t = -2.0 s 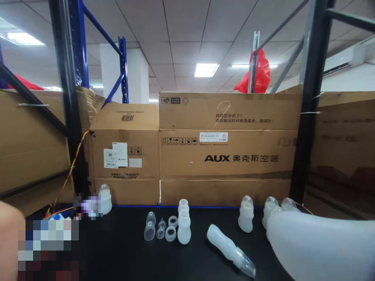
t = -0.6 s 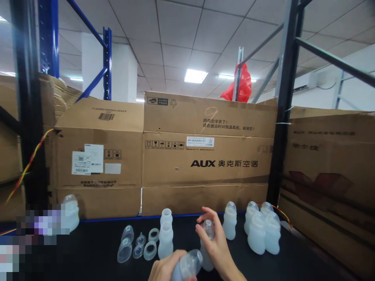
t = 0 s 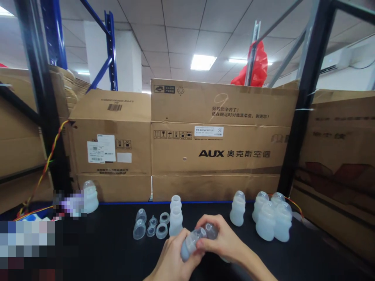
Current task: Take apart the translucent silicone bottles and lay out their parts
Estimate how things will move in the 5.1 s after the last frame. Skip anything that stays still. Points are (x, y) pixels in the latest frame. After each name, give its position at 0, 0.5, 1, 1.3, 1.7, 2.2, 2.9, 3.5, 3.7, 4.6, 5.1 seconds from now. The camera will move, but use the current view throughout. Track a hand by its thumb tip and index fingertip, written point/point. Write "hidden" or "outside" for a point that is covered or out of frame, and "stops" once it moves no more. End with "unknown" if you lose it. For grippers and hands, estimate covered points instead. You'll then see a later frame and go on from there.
translucent silicone bottle: (187, 248) (187, 251) (187, 249) (182, 254) (167, 264) (163, 256) (150, 236) (149, 241) (147, 247) (156, 262) (148, 257)
translucent silicone bottle: (220, 248) (223, 260) (220, 258) (227, 264) (229, 253) (215, 244) (210, 236) (212, 233) (214, 237) (213, 253) (218, 254)
tall clear bottle cap: (197, 237) (197, 240) (196, 237) (194, 247) (178, 259) (174, 250) (160, 228) (156, 224) (155, 223) (166, 226) (163, 224)
tall clear bottle cap: (210, 231) (212, 236) (211, 234) (210, 239) (201, 262) (196, 244) (199, 227) (203, 211) (204, 217) (200, 229) (200, 221)
left hand: (202, 252)/(193, 253) (206, 273)/(205, 260) (208, 256)/(202, 247) (193, 263)/(194, 248) (176, 272)/(175, 249) (177, 254)/(169, 248) (162, 230)/(165, 225) (156, 225)/(163, 223) (158, 221)/(161, 230) (170, 234)/(169, 219) (167, 229)/(165, 225)
right hand: (195, 250)/(196, 237) (198, 255)/(191, 238) (198, 242)/(193, 230) (198, 238)/(192, 229) (208, 280)/(192, 256) (196, 252)/(196, 240) (200, 232)/(197, 221) (207, 217)/(200, 206) (205, 218)/(199, 215) (199, 242)/(197, 221) (205, 216)/(203, 234)

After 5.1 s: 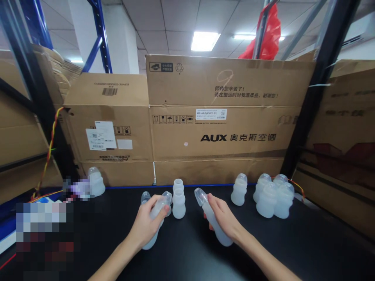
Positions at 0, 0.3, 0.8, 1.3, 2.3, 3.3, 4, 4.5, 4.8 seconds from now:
translucent silicone bottle: (153, 228) (153, 214) (140, 220) (110, 246) (159, 248) (160, 241) (166, 238) stops
translucent silicone bottle: (218, 225) (222, 223) (231, 216) (227, 214) (208, 245) (209, 247) (205, 235) (220, 227) (222, 229)
tall clear bottle cap: (165, 201) (165, 207) (152, 216) (147, 216) stops
tall clear bottle cap: (200, 197) (202, 197) (205, 210) stops
clear silicone nipple: hidden hidden hidden (144, 225) (170, 221) (166, 225) (179, 232) (178, 237) (180, 235)
clear silicone nipple: hidden hidden hidden (218, 192) (198, 220) (198, 213) (192, 228) (191, 234) (189, 234)
left hand: (169, 205)/(168, 202) (165, 212)/(160, 193) (152, 238)/(143, 212) (144, 231)/(141, 226) (177, 214)/(174, 238) (164, 235)/(176, 224) (174, 240)/(178, 235) (172, 244)/(175, 239) (176, 242)/(176, 238)
right hand: (206, 194)/(204, 210) (207, 194)/(206, 196) (213, 213)/(227, 218) (216, 190)/(214, 198) (199, 211)/(192, 229) (203, 222)/(192, 224) (193, 230)/(203, 242) (195, 233)/(198, 239) (191, 233)/(196, 240)

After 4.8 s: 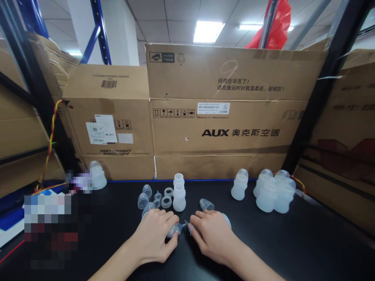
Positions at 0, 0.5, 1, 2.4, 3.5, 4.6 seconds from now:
translucent silicone bottle: (169, 230) (168, 231) (168, 232) (160, 217) (154, 211) (152, 209)
translucent silicone bottle: (221, 222) (222, 222) (221, 225) (230, 222) (204, 219) (206, 214)
clear silicone nipple: (180, 228) (177, 231) (178, 231) (172, 235) stops
clear silicone nipple: (189, 226) (189, 225) (185, 232) (196, 223) (184, 220) (176, 229)
left hand: (176, 234)/(177, 230) (170, 241)/(176, 231) (179, 232)/(173, 235) (167, 228)/(174, 211) (167, 203)/(160, 195) (168, 205)/(161, 197)
right hand: (191, 226)/(196, 232) (193, 226)/(197, 231) (187, 231)/(193, 236) (206, 221)/(205, 227) (196, 221)/(193, 205) (198, 213)/(202, 206)

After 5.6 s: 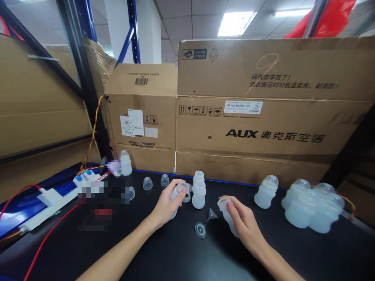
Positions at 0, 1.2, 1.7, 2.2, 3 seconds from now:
translucent silicone bottle: (230, 218) (236, 219) (236, 219) (239, 217) (239, 217)
black smartphone: (102, 210) (102, 210) (106, 209) (110, 208) (228, 196)
left hand: (187, 189)/(186, 186) (161, 172)/(159, 171) unknown
right hand: (226, 203)/(221, 202) (240, 200)/(237, 193) (236, 201)/(235, 194) (236, 206)/(237, 194) (238, 196)/(190, 190)

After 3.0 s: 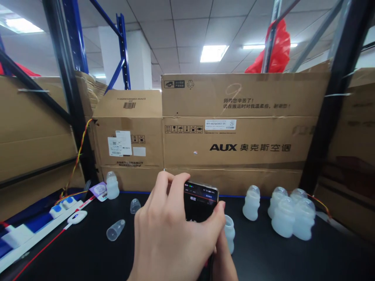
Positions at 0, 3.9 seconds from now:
left hand: (218, 201)/(196, 177) (191, 245)/(201, 245)
right hand: (213, 213)/(174, 211) (240, 218)/(233, 214)

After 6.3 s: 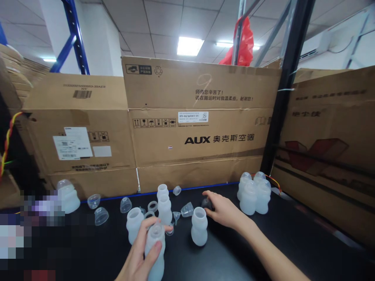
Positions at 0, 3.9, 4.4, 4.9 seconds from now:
tall clear bottle cap: (101, 216) (101, 216) (109, 208) (118, 200)
translucent silicone bottle: (155, 254) (162, 228) stops
clear dome cap: (207, 203) (197, 203) stops
capped translucent silicone bottle: (244, 186) hidden (211, 201) (212, 205)

